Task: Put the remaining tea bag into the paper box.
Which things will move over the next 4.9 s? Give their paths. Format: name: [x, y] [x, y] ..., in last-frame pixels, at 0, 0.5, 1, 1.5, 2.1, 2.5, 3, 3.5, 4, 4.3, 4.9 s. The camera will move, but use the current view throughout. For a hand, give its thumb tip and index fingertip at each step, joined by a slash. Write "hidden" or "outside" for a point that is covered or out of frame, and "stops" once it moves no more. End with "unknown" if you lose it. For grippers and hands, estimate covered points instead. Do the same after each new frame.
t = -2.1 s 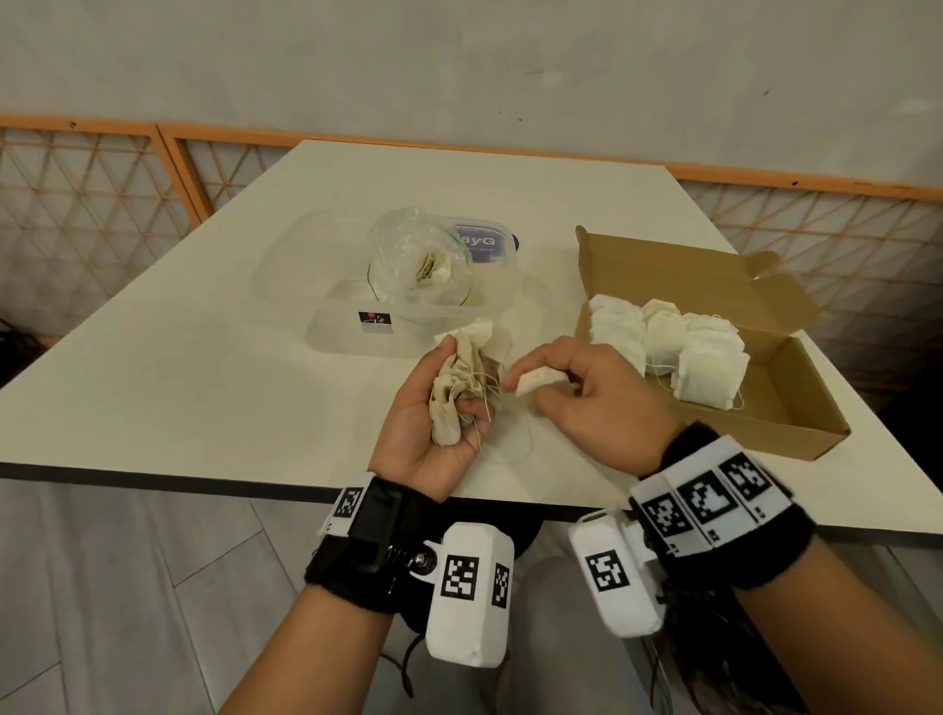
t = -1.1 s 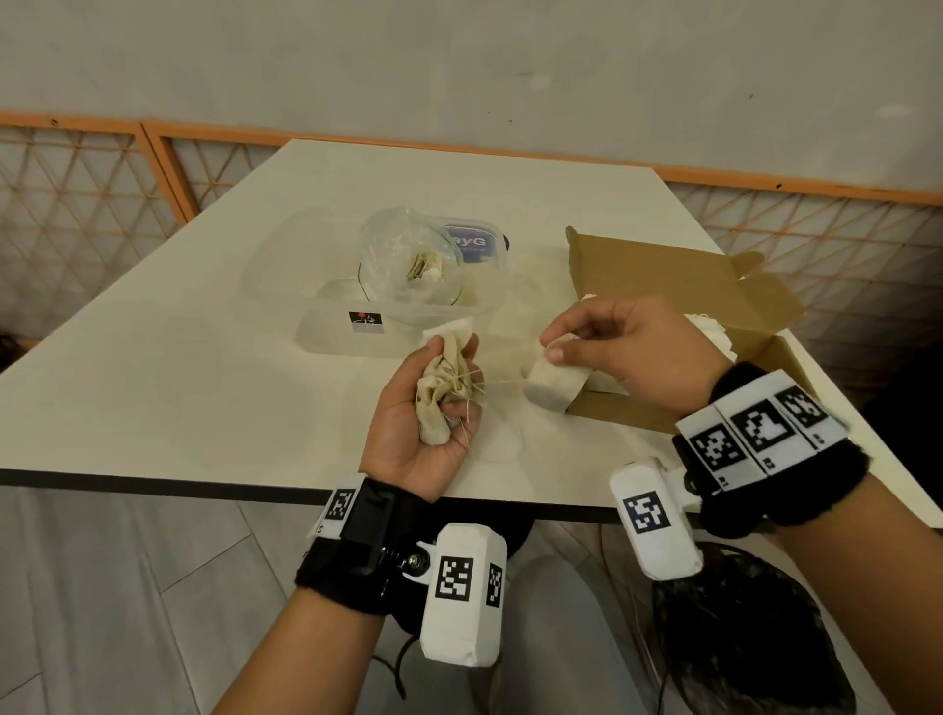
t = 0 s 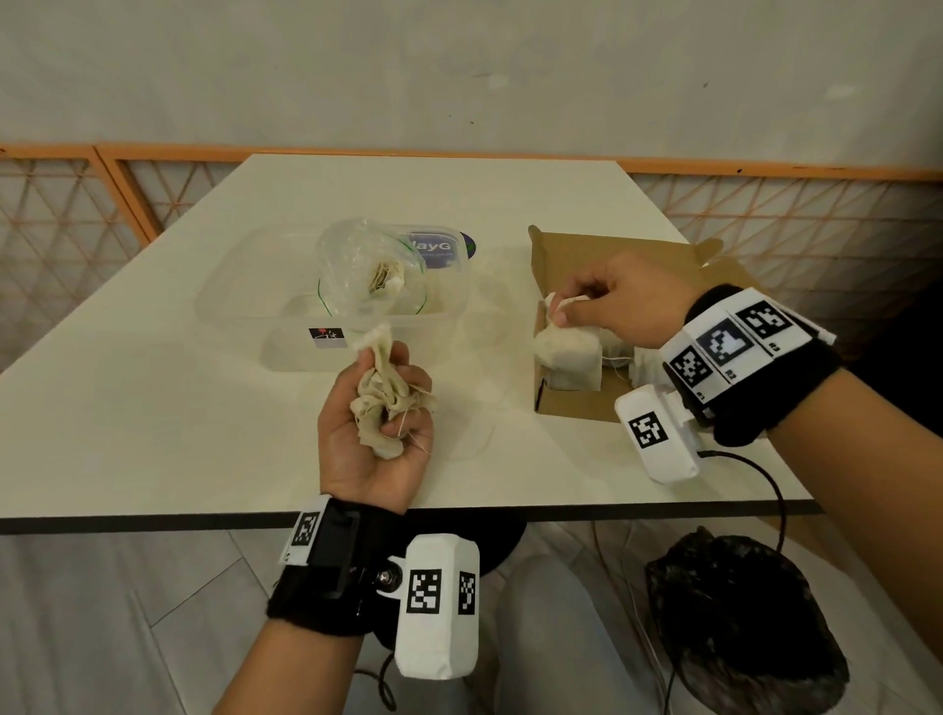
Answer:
bunch of tea bags: [383, 398] [462, 415] [460, 404] [488, 422] [493, 426] [485, 420] [467, 407] [592, 360] [607, 391] [519, 367] [484, 391]
white tea bag: [567, 345] [516, 344] [498, 317] [502, 362] [491, 350] [571, 322] [649, 362] [617, 298] [704, 264] [660, 352] [625, 343]
left hand: [387, 351]/[414, 347] [468, 394]/[489, 362] [455, 371]/[466, 362] [489, 393]/[485, 391] [507, 405]/[507, 368] [496, 397]/[498, 356] [461, 379]/[478, 358] [598, 334]/[581, 267] [622, 363]/[635, 317] [526, 330]/[539, 307] [490, 356]/[498, 353]
right hand: [550, 316]/[546, 319] [493, 318]/[491, 304] [498, 284]/[502, 278] [480, 346]/[481, 341] [472, 322]/[475, 305] [570, 302]/[576, 304] [630, 347]/[630, 334] [622, 298]/[621, 288] [695, 245]/[695, 237] [647, 343]/[647, 335] [637, 319]/[633, 300]

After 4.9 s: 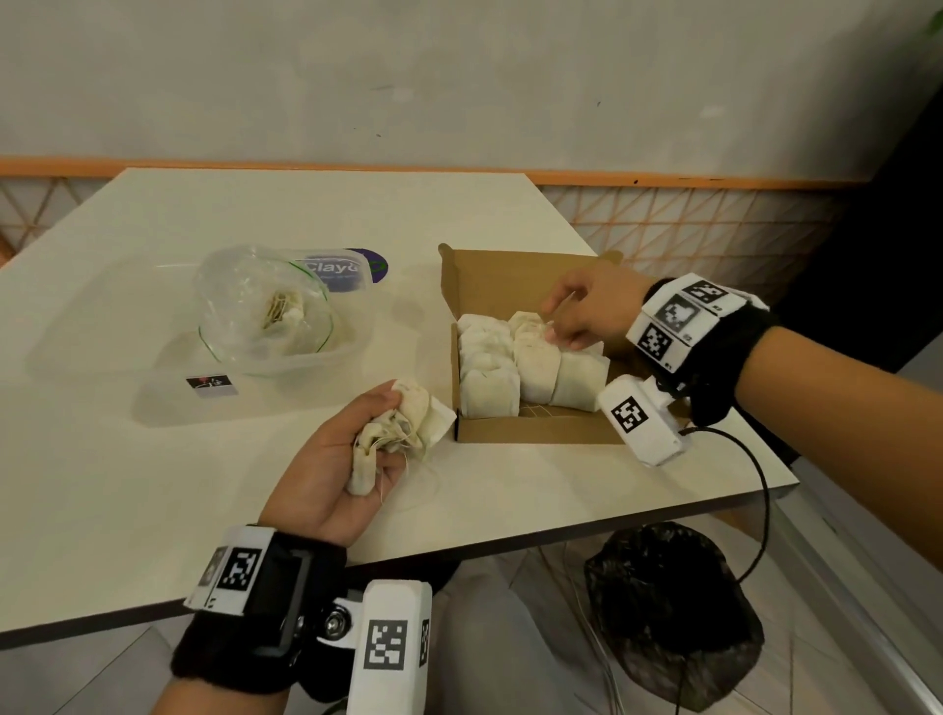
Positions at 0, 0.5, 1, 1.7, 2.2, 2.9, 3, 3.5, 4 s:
bunch of tea bags: [395, 431] [383, 431] [375, 428] [395, 461] [386, 458] [376, 440] [371, 439] [356, 429] [340, 458]
white tea bag: hidden hidden [416, 411] [435, 402] [573, 364] [569, 398] stops
white tea bag: hidden hidden hidden hidden hidden hidden hidden [406, 419] [438, 426]
left hand: [399, 392]/[407, 388] [379, 390]/[387, 392] [363, 383]/[390, 390] [407, 410]/[417, 416] [395, 410]/[405, 405] [351, 388]/[381, 397] [341, 389]/[383, 389] [334, 388]/[385, 389] [329, 390]/[339, 413]
right hand: [548, 337]/[544, 318] [557, 372]/[538, 366] [397, 433]/[408, 411] [441, 407]/[433, 398] [567, 347]/[567, 335] [499, 349]/[503, 338] [403, 439]/[415, 414] [394, 429]/[395, 424] [412, 428]/[428, 405]

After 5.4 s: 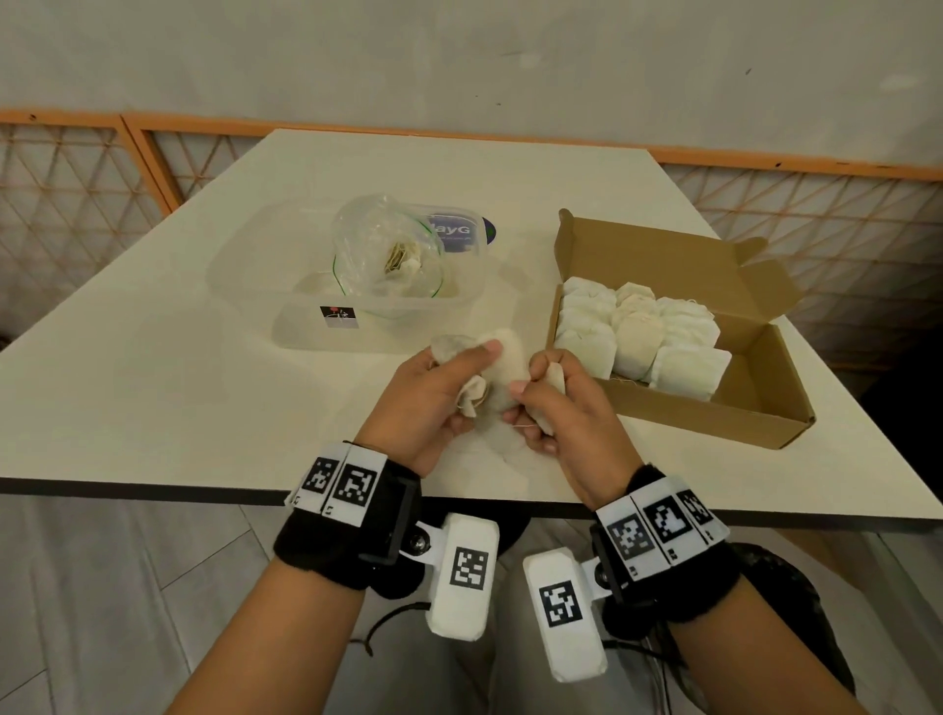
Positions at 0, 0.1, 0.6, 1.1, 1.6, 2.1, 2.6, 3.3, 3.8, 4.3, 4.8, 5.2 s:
bunch of tea bags: [480, 374] [476, 373] [464, 374] [454, 391] [453, 389] [463, 381] [441, 371] [522, 318] [591, 344] [482, 360] [449, 383] [455, 383]
white tea bag: [550, 392] [549, 406] [538, 367] [501, 382] [501, 385] [523, 374] [659, 346] [638, 334] [696, 295] [641, 355] stops
left hand: [501, 347]/[487, 360] [491, 342]/[477, 357] [482, 347]/[470, 354] [485, 354]/[488, 367] [490, 354]/[493, 365] [513, 379]/[512, 368] [471, 346]/[484, 354] [570, 299]/[573, 281] [651, 341]/[632, 324] [523, 342]/[540, 326] [471, 344]/[475, 343] [478, 345]/[478, 341]
right hand: [514, 379]/[528, 378] [539, 363]/[539, 377] [517, 381]/[518, 367] [481, 397]/[486, 366] [492, 371]/[492, 352] [515, 352]/[514, 347] [643, 326]/[649, 323] [631, 318]/[634, 316] [687, 286]/[686, 284] [638, 347]/[636, 329] [694, 360]/[707, 355] [704, 356]/[714, 371]

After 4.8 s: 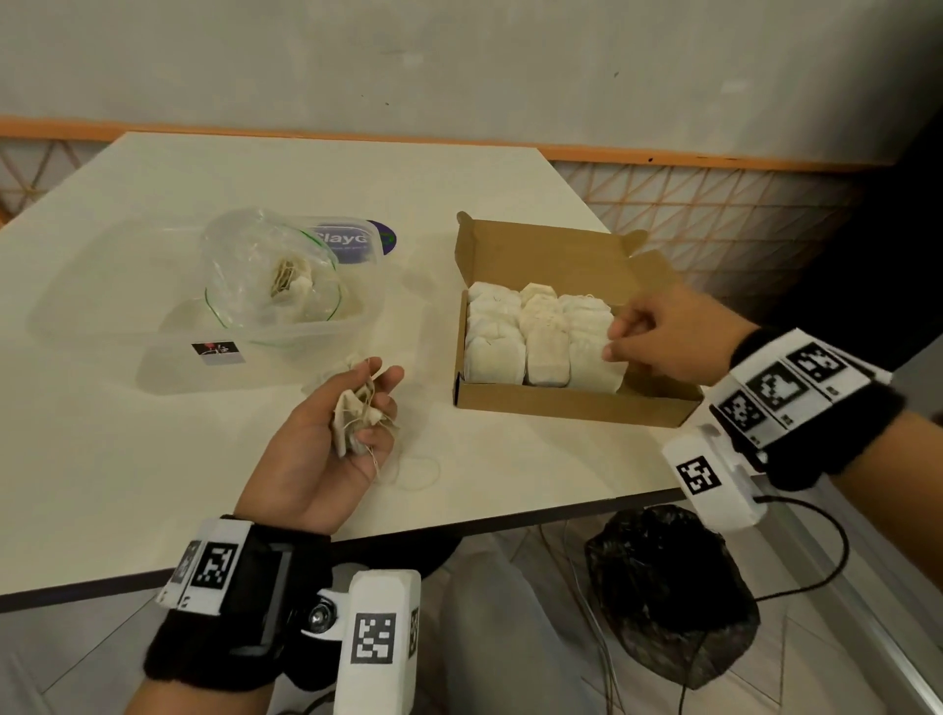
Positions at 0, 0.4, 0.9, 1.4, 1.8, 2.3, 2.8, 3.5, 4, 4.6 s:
bunch of tea bags: [357, 413] [361, 413] [369, 405] [364, 420] [370, 412] [373, 412] [373, 410] [372, 397] [358, 395] [371, 408]
white tea bag: hidden hidden hidden [378, 372] [513, 310] [554, 356] [542, 365] stops
left hand: [375, 368]/[381, 365] [380, 372]/[384, 363] [352, 371]/[390, 359] [353, 348]/[396, 344] [377, 372]/[392, 365] [380, 371]/[397, 365] [374, 364]/[397, 366] [336, 359]/[398, 365] [330, 366]/[399, 364] [348, 374]/[401, 368]
right hand: [598, 354]/[609, 348] [607, 349]/[616, 362] [396, 422]/[407, 367] [399, 340]/[409, 349] [525, 297]/[527, 290] [559, 348]/[557, 345] [536, 331]/[538, 322] [446, 462]/[438, 426] [367, 411]/[378, 413] [388, 436]/[346, 361]

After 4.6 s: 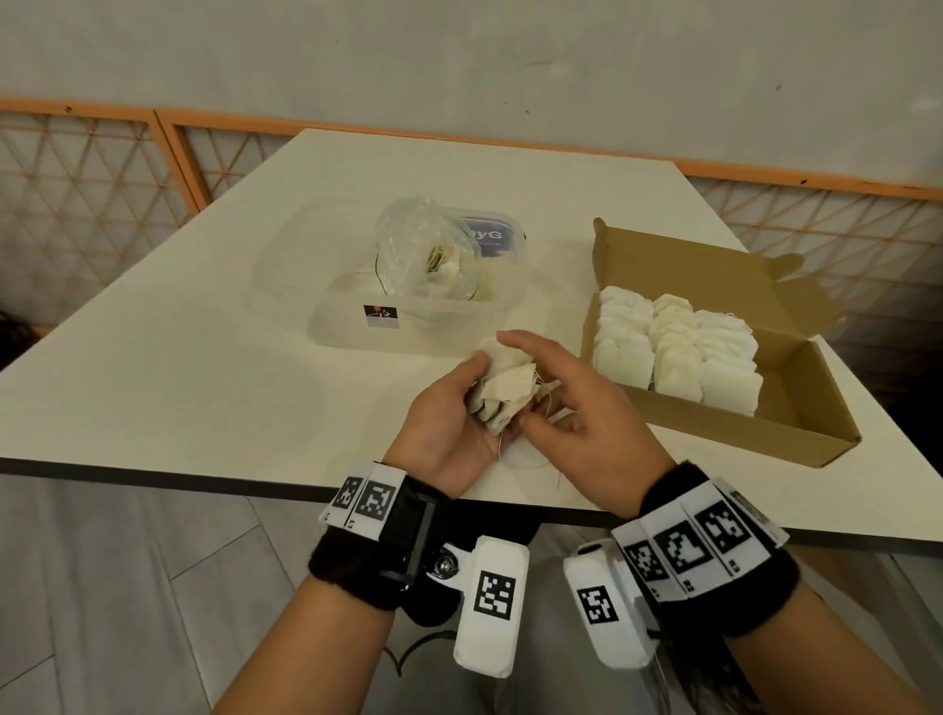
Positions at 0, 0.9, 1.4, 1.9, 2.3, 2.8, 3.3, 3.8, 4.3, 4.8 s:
bunch of tea bags: [502, 386] [514, 386] [532, 394] [530, 389] [514, 387] [515, 394] [530, 394] [527, 382] stops
white tea bag: hidden [542, 359] [548, 353] [543, 346] [532, 353] [534, 369] [553, 367] [746, 276] [814, 371] [791, 358]
left hand: [485, 352]/[529, 355] [520, 346]/[536, 350] [543, 347]/[558, 355] [530, 356]/[540, 357] [510, 337]/[536, 341] [511, 331]/[543, 348] [549, 354]/[566, 365] [539, 374]/[545, 368] [531, 370]/[542, 362] [530, 373]/[541, 365]
right hand: [517, 414]/[495, 337] [530, 363]/[541, 353] [558, 342]/[559, 333] [580, 319]/[575, 325] [547, 343]/[566, 342] [548, 359]/[550, 357] [534, 347]/[539, 345] [737, 258]/[738, 250] [797, 353]/[818, 349] [784, 344]/[786, 322]

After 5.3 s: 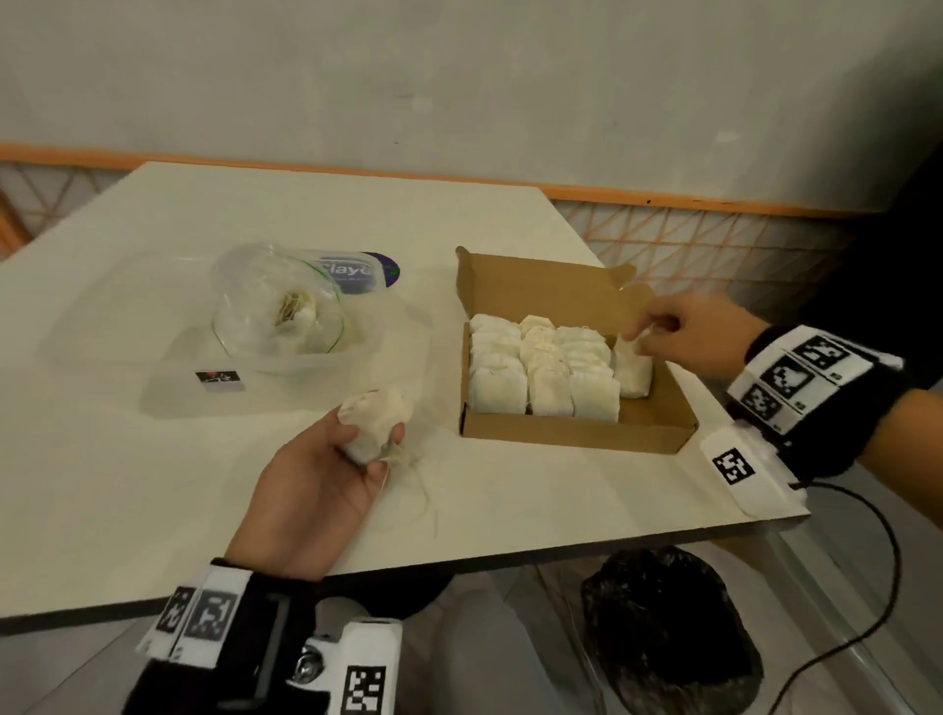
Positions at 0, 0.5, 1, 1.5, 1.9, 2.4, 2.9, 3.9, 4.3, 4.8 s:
bunch of tea bags: [371, 422] [374, 418] [372, 415] [392, 427] [358, 416] [398, 436] [371, 419] [386, 420] [401, 415] [382, 408]
white tea bag: hidden hidden [436, 409] [422, 432] [405, 431] [404, 428] [442, 419] hidden hidden hidden
left hand: [377, 426]/[389, 395] [361, 409]/[377, 385] [355, 397]/[373, 384] [377, 409]/[398, 406] [344, 397]/[365, 387] [386, 415]/[409, 403] [359, 406]/[367, 392] [386, 429]/[377, 385] [395, 417]/[412, 418] [368, 410]/[388, 402]
right hand: [635, 343]/[628, 339] [365, 456]/[388, 436] [434, 415]/[441, 420] [412, 432]/[411, 434] [419, 435]/[420, 431] [399, 429]/[399, 420] [454, 394]/[450, 398] [396, 399]/[422, 365] [398, 398]/[409, 386] [403, 415]/[404, 397]

